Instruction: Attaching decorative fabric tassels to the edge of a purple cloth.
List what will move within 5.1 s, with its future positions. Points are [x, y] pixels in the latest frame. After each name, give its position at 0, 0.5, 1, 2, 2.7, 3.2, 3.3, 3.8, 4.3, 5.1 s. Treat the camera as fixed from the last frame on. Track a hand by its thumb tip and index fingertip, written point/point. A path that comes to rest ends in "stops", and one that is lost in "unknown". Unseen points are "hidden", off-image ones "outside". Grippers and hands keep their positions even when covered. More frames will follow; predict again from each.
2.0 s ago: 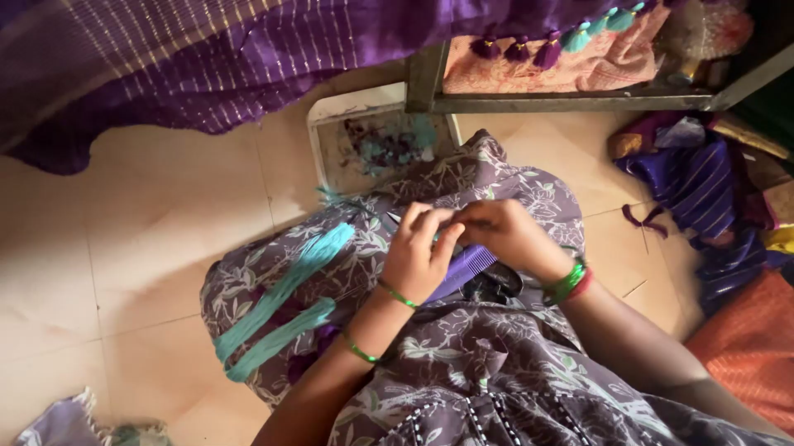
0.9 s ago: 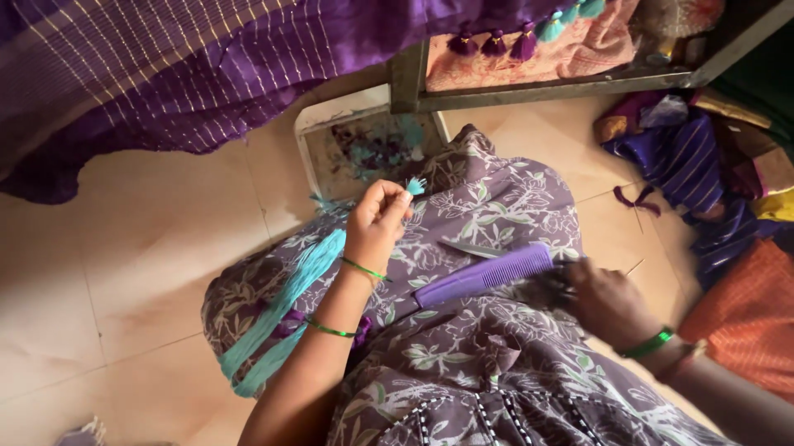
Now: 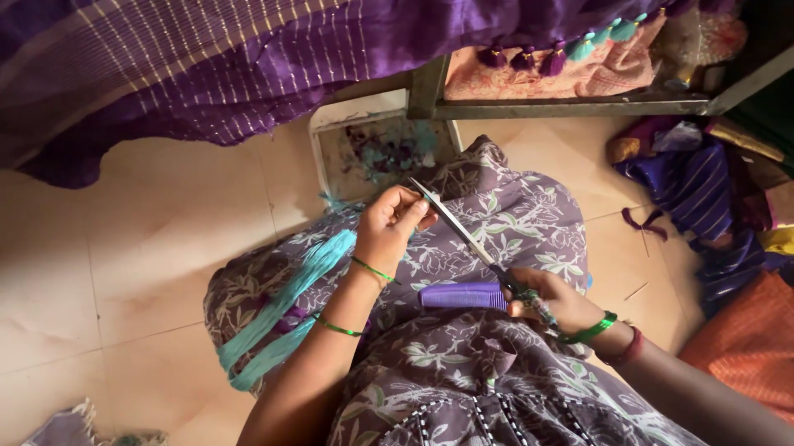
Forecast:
thin turquoise thread bundle: [428, 199] [411, 228] [405, 237] [413, 193] [401, 238] [386, 290] [407, 300] [473, 333] [434, 283] [437, 274]
sewing needle: [635, 291] hidden hidden [441, 197] [414, 201] [461, 198] [464, 197] [469, 197] [436, 211] [435, 228]
left hand: [423, 203]/[425, 208] [418, 198]/[421, 202] [413, 197]/[414, 200] [410, 197]/[418, 205] [409, 203]/[406, 197] [534, 319]/[536, 312] unknown
right hand: [509, 311]/[501, 295] [578, 295]/[569, 277] [627, 298]/[654, 295] [454, 197]/[446, 166] [427, 195]/[426, 193] [469, 183]/[460, 177] [470, 181]/[461, 175] [475, 179]/[467, 168] [472, 208]/[463, 197] [460, 232]/[446, 222]

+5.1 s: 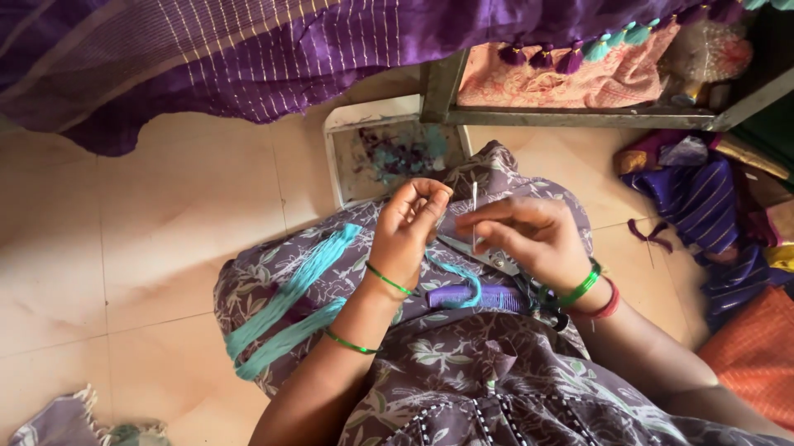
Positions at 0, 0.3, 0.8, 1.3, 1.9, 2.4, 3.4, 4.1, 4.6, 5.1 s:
thin turquoise thread bundle: [457, 270] [457, 270] [457, 272] [457, 272] [456, 271] [453, 272] [451, 268] [450, 216] [480, 201] [447, 222]
sewing needle: [474, 216] [460, 218] [458, 216] [458, 215] [462, 219] [459, 214] [457, 212] hidden hidden hidden
left hand: [445, 197]/[447, 195] [451, 203]/[452, 200] [449, 204]/[450, 201] [449, 204]/[450, 200] [452, 210]/[453, 209] [456, 221]/[455, 221] [456, 221]/[457, 218] [456, 219]/[457, 218] [471, 223]/[473, 226] [463, 226]/[460, 223]
right hand: [482, 229]/[469, 219] [472, 229]/[470, 218] [467, 229]/[468, 218] [466, 228]/[468, 217] [470, 230]/[469, 221] [469, 223]/[468, 207] [467, 207]/[465, 202] [479, 197]/[474, 181] [547, 148]/[540, 145] [471, 217]/[468, 208]

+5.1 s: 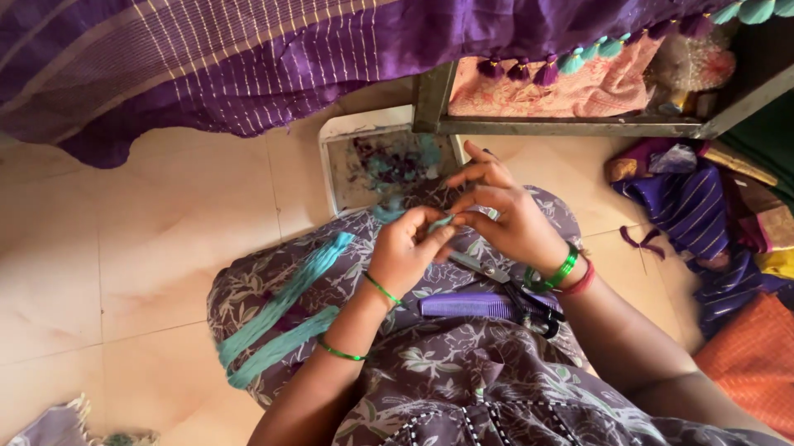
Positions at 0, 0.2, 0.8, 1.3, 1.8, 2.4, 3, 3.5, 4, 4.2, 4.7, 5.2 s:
thin turquoise thread bundle: [437, 225] [444, 222] [391, 187] [435, 205] [445, 208] [504, 184] [467, 195] [471, 216] [467, 228] [472, 228] [454, 237] [540, 168]
sewing needle: hidden hidden [361, 159] [459, 189] [467, 190] [629, 112] [485, 173] [474, 192] [480, 207] [484, 206] [483, 206] [683, 83]
left hand: [452, 229]/[449, 226] [444, 226]/[440, 225] [356, 162]/[372, 163] [410, 193]/[433, 189] [424, 196]/[439, 192] [416, 235]/[425, 240] [467, 198]/[462, 190] [460, 215]/[464, 209] [456, 241]/[459, 240] [457, 235]/[459, 234] [452, 236]/[460, 222] [441, 234]/[445, 253]
right hand: [459, 221]/[456, 212] [457, 223]/[455, 218] [445, 206]/[440, 208] [460, 193]/[450, 185] [485, 177]/[470, 189] [651, 91]/[642, 89] [489, 170]/[485, 165] [484, 193]/[476, 192] [483, 212]/[479, 210] [485, 210]/[480, 208] [480, 208]/[475, 208] [680, 83]/[678, 99]

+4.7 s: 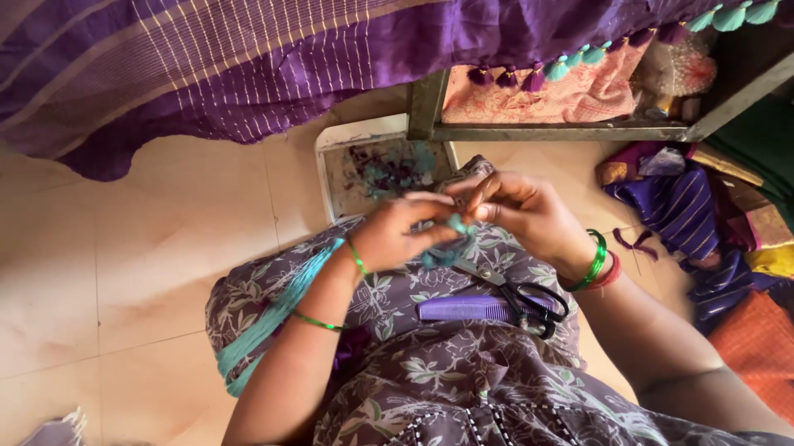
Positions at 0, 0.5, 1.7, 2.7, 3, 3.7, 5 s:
purple comb: [474, 308] [474, 308] [474, 308] [474, 308] [474, 308] [469, 302] [776, 318]
thin turquoise thread bundle: [453, 239] [535, 170] [468, 222] [541, 189] [530, 209] [429, 208] [483, 214]
sewing needle: [480, 208] [671, 84] [484, 193] [683, 116] [586, 130] [407, 156] hidden
left hand: [450, 238]/[458, 224] [440, 237]/[445, 255] [469, 213]/[464, 209] [442, 243]/[444, 256] [456, 228]/[459, 211] [411, 168]/[418, 160] [570, 265]/[570, 259]
right hand: [478, 210]/[472, 210] [668, 85]/[666, 100] [487, 193]/[488, 187] [692, 114]/[688, 125] [571, 171]/[571, 167] [496, 300]/[489, 279] outside

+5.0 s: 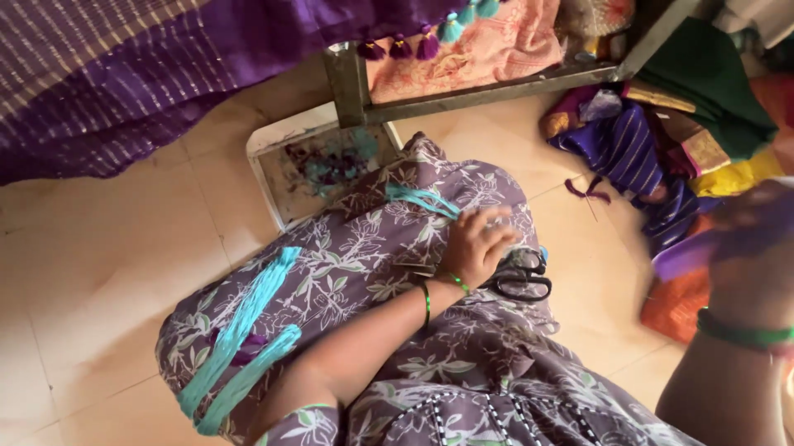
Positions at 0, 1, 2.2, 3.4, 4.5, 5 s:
purple comb: [701, 251] [525, 168] [536, 163] [487, 185] [549, 183] [499, 182]
thin turquoise thread bundle: [424, 199] [479, 211] [469, 213] [455, 211] stops
left hand: [514, 235]/[513, 230] [439, 234]/[446, 239] [420, 238]/[425, 242] [398, 238]/[404, 243] [396, 238]/[403, 243] [406, 238]/[412, 244]
right hand: outside/[764, 204] [565, 171]/[578, 165] [545, 192]/[543, 184] [538, 203]/[537, 196] [553, 206]/[554, 203] [544, 206]/[545, 204]

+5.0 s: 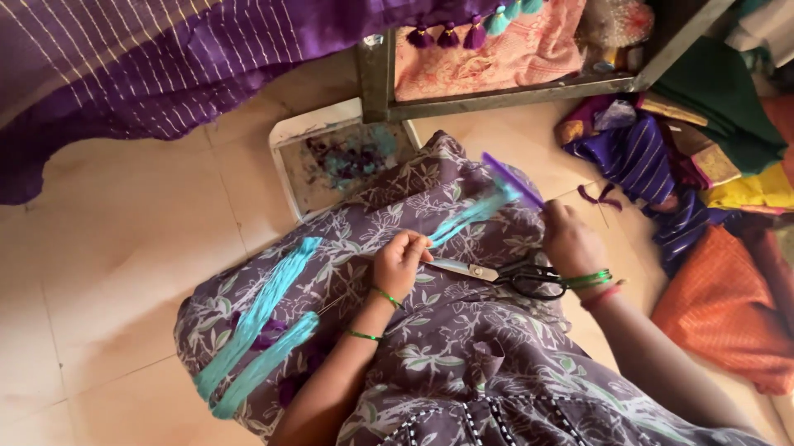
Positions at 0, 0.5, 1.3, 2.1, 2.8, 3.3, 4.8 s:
purple comb: [517, 186] [545, 195] [422, 276] stops
thin turquoise thread bundle: [471, 216] [459, 209] [416, 199] [460, 159] [424, 155] [422, 166] [418, 142]
sewing needle: [335, 304] [337, 305] hidden [462, 115] [440, 121] hidden hidden
purple striped cloth with tassels: [211, 43] [211, 43] [211, 43] [223, 1] [213, 7] [210, 7] outside
left hand: [421, 238]/[427, 244] [409, 237]/[414, 243] [440, 203]/[433, 176] [422, 75]/[428, 94] [421, 117]/[425, 119] [421, 108]/[426, 122] [416, 89]/[428, 127]
right hand: [562, 213]/[562, 211] [574, 216]/[577, 213] [444, 188]/[435, 179] [457, 117]/[456, 114] [449, 120]/[444, 123] [438, 120]/[436, 117] [447, 83]/[457, 85]

